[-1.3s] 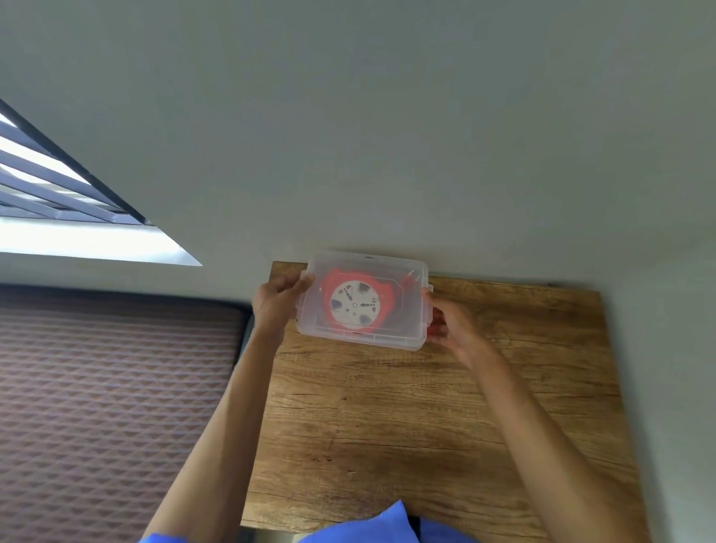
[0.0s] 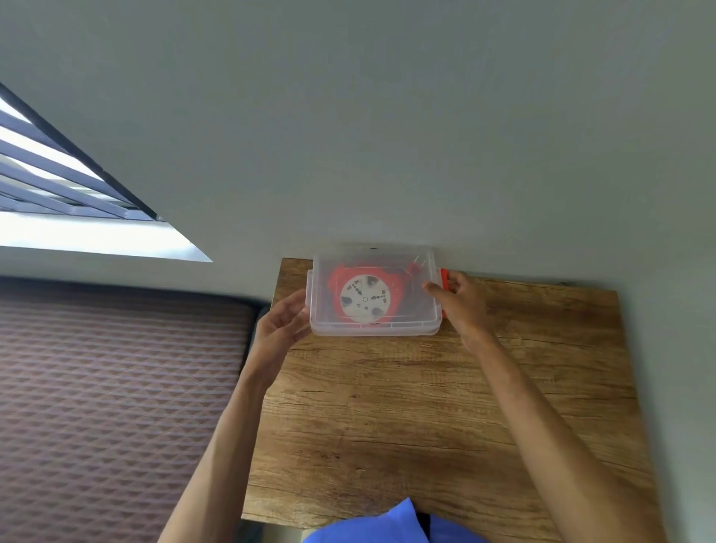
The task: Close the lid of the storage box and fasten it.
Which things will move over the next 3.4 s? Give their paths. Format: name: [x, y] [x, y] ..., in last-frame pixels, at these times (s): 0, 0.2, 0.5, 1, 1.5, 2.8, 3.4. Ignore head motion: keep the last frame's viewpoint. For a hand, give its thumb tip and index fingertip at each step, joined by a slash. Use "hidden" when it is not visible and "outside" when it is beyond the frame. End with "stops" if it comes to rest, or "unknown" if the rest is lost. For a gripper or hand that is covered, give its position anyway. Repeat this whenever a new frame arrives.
left hand: [310, 310]/[310, 289] [312, 310]/[311, 288] [320, 302]/[308, 288] [321, 290]/[316, 290] [319, 289]/[318, 286] [321, 291]/[316, 288] [317, 277]/[314, 272]
right hand: [425, 280]/[435, 273] [431, 280]/[440, 267] [436, 279]/[442, 263] [427, 279]/[441, 260] [438, 282]/[436, 279] [433, 287]/[437, 310] [444, 279]/[447, 304]

